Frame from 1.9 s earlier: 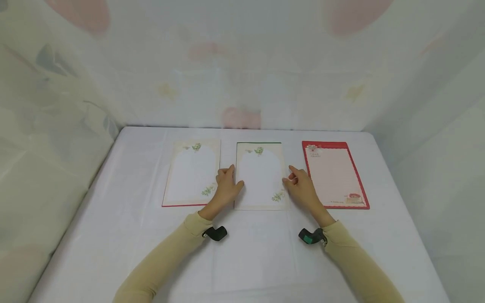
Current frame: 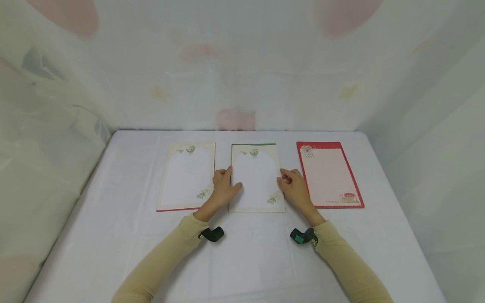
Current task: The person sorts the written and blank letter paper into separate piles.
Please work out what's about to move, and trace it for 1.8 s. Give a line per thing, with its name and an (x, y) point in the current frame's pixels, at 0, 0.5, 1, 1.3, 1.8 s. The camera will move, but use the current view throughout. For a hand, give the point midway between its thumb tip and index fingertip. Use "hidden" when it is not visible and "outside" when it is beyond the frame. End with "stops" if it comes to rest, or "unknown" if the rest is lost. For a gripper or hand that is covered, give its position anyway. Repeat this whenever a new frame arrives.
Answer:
cream floral letter paper: (256, 178) (258, 177) (258, 178) (254, 176) (232, 171)
left hand: (229, 174) (230, 172) (229, 171) (224, 169) (199, 166)
right hand: (274, 174) (275, 173) (276, 173) (272, 170) (253, 165)

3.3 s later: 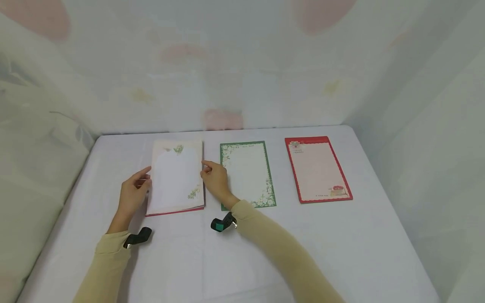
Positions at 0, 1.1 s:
right hand: (196, 167) (197, 178)

